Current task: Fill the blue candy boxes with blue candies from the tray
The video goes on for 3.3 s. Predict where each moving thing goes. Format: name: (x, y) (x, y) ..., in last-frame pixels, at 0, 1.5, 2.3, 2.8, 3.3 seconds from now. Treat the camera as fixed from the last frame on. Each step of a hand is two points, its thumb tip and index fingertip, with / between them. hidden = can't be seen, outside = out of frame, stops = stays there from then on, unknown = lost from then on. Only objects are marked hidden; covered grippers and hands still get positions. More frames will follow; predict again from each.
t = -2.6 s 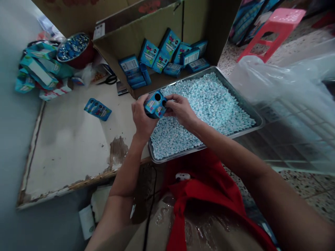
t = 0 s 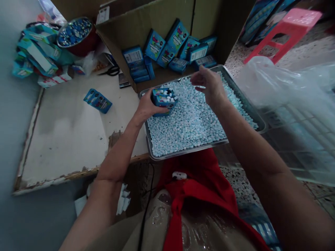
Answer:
bunch of blue candy boxes: (164, 100) (171, 94) (170, 104) (171, 96) (170, 95)
left hand: (166, 112)/(158, 92) (176, 104)/(165, 87) (169, 114)/(170, 98) (177, 106)/(166, 87) (175, 104)/(165, 85)
right hand: (203, 58)/(190, 78) (187, 29)/(173, 62) (173, 88)/(172, 95) unknown

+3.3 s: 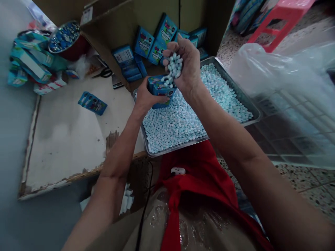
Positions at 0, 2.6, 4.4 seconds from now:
bunch of blue candy boxes: (161, 90) (100, 102) (100, 102)
bunch of blue candy boxes: (165, 31) (138, 50) (164, 118)
left hand: (167, 100)/(156, 81) (127, 60)/(120, 56) (171, 126)/(160, 112)
right hand: (206, 4)/(168, 46) (149, 47)/(150, 28) (167, 124)/(167, 99)

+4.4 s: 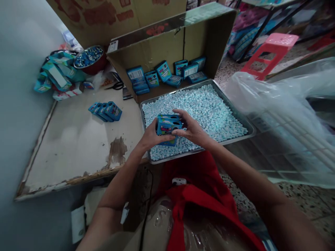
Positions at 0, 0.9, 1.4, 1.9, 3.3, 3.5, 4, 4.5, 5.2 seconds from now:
bunch of blue candy boxes: (169, 128) (157, 114) (164, 111) (170, 104) (163, 104) (159, 116) (170, 103) (163, 102) (164, 104)
left hand: (174, 135)/(165, 122) (158, 121)/(153, 111) (169, 118)/(163, 106) (175, 112)/(164, 98) (166, 115)/(157, 98) (159, 125)/(156, 109) (173, 113)/(168, 97) (170, 112)/(158, 96) (172, 113)/(160, 100)
right hand: (171, 132)/(171, 112) (188, 93)/(187, 93) (174, 91)/(176, 96) (192, 68)/(180, 83) (194, 89)/(190, 99) (184, 113)/(183, 108) (190, 78)/(184, 90) (200, 55)/(175, 71) (187, 56)/(170, 85)

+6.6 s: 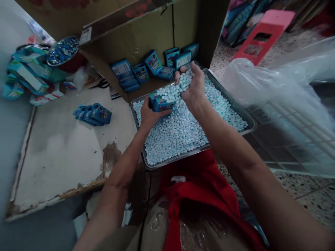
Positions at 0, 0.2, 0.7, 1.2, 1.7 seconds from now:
bunch of blue candy boxes: (162, 104) (160, 103) (158, 102) (154, 111) (152, 111)
left hand: (170, 111)/(155, 96) (169, 110)/(154, 95) (166, 113)/(151, 98) (164, 122)/(148, 102) (163, 121)/(148, 103)

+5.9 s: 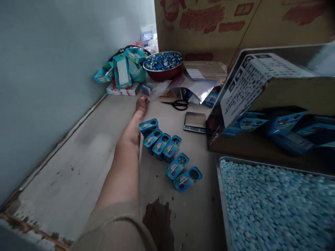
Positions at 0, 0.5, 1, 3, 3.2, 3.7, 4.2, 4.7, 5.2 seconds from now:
bunch of blue candy boxes: hidden hidden hidden (329, 128) (309, 131) (305, 121) outside (304, 221) (304, 225)
left hand: (149, 102)/(146, 101) (147, 101)/(145, 102) (167, 99)/(155, 103) (315, 146)/(331, 119) (319, 134)/(304, 120) (284, 126)/(271, 111) unknown

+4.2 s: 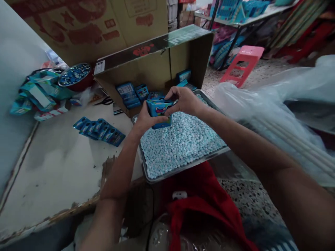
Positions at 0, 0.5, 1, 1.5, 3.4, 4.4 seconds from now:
bunch of blue candy boxes: (160, 112) (144, 126) (162, 129) (168, 120) (164, 123) (156, 131)
right hand: (161, 115)/(166, 101) (190, 112)/(192, 108) (181, 115)/(183, 112) (188, 95)/(179, 102) (176, 95)/(170, 99) (179, 102)/(175, 107)

